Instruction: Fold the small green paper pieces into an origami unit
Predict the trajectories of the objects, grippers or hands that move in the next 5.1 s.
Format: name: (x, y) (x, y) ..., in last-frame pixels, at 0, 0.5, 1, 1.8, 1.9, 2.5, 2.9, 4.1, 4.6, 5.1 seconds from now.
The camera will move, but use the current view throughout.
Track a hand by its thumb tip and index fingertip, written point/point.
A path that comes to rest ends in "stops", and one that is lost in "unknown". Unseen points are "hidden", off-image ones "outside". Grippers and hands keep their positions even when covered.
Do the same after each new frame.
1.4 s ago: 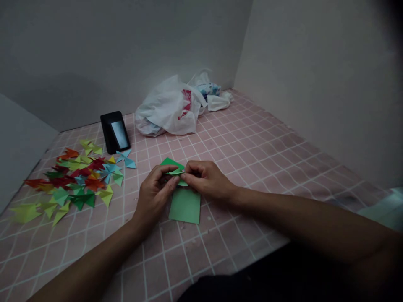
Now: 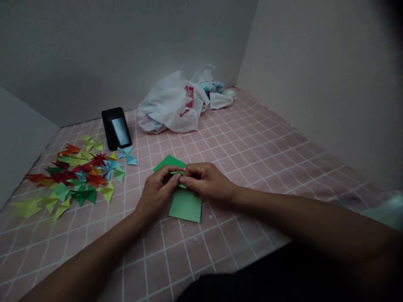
small light green folded origami piece: (179, 177) (179, 178) (180, 179) (180, 182) stops
left hand: (182, 175)/(185, 174) (181, 175)/(185, 173) (182, 176)/(179, 175) (176, 174)/(177, 179) (175, 175)/(177, 180) (176, 177)/(179, 180) (176, 177)/(180, 180) (179, 178)/(181, 181) (177, 176)/(180, 180) (174, 175)/(176, 179)
right hand: (180, 180)/(190, 186) (179, 178)/(193, 185) (182, 178)/(195, 184) (184, 182)/(196, 185) (184, 182)/(196, 186) (182, 177)/(187, 180) (185, 179)/(185, 180) (187, 179)/(186, 181) (185, 180)/(179, 182) (178, 177)/(184, 178)

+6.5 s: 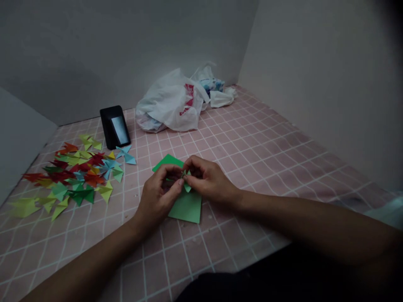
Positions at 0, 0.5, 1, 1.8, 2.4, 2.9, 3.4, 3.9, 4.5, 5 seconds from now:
left hand: (183, 180)/(183, 173) (183, 175)/(181, 176) (184, 176)/(180, 180) (184, 175)/(183, 178) (176, 181)/(177, 180) (176, 180)/(180, 181) (183, 178)/(184, 181) (185, 176)/(183, 179) stops

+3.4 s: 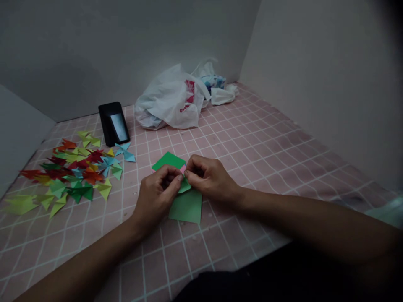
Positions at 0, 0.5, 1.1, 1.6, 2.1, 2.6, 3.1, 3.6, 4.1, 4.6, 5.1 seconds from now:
small light green folded origami piece: (184, 184) (184, 183) (183, 181) (184, 183) (184, 184) (186, 182) (186, 183) (182, 176) (183, 179) (183, 175) (180, 177)
left hand: (183, 176)/(183, 179) (185, 174)/(183, 176) (181, 170)/(185, 175) (186, 175)/(184, 176) (186, 175)/(185, 176) (186, 175)/(187, 172) (187, 176)/(185, 176) (183, 175)/(181, 171) (180, 179)/(182, 170) (179, 176)/(178, 174) (178, 176)/(177, 176)
right hand: (187, 174)/(190, 178) (187, 173)/(191, 178) (186, 172)/(191, 176) (186, 174)/(189, 177) (187, 173)/(192, 177) (188, 170)/(192, 174) (186, 172)/(191, 175) (186, 169)/(191, 173) (188, 175)/(183, 176) (189, 174)/(183, 174) (186, 175)/(184, 177)

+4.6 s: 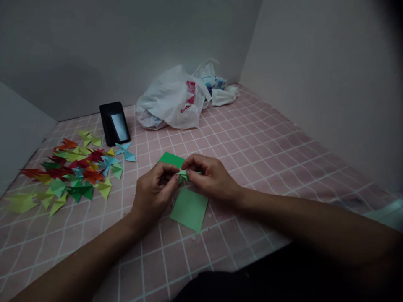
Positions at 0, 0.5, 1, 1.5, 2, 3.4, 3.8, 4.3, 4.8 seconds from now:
small light green folded origami piece: (183, 175) (180, 177) (182, 180) (183, 180) (181, 181) (182, 182) (181, 183) (183, 168) (178, 168)
left hand: (179, 176)/(178, 174) (178, 176)/(177, 176) (180, 173)/(178, 178) (179, 173)/(177, 176) (177, 172)/(176, 177) (179, 172)/(178, 178) (178, 173)/(176, 178) (185, 177)/(176, 162) (182, 175)/(177, 169)
right hand: (189, 174)/(183, 174) (186, 176)/(184, 177) (182, 179)/(188, 179) (183, 177)/(188, 178) (182, 179)/(187, 180) (184, 178)/(187, 179) (181, 179)/(186, 181) (182, 169)/(190, 171) (182, 170)/(183, 164)

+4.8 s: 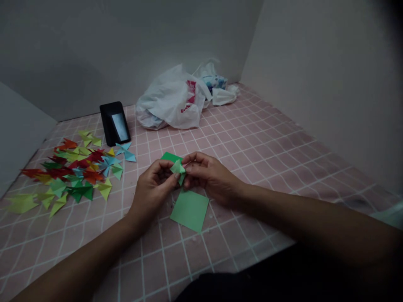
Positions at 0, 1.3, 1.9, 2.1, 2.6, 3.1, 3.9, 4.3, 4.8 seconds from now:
small light green folded origami piece: (178, 169) (179, 169) (182, 171) (184, 172) (186, 169) (185, 170) (182, 171) (182, 173) (182, 177)
left hand: (183, 175)/(177, 169) (178, 176)/(178, 178) (182, 178)/(176, 167) (181, 176)/(174, 165) (182, 177)/(179, 172) (184, 177)/(184, 178) (183, 176)/(178, 171) (183, 176)/(176, 176) (182, 176)/(179, 174)
right hand: (183, 170)/(184, 164) (184, 174)/(184, 172) (181, 171)/(181, 161) (180, 173)/(184, 171) (181, 172)/(190, 171) (184, 174)/(189, 174) (183, 176)/(189, 175) (183, 176)/(185, 174) (185, 176)/(188, 177)

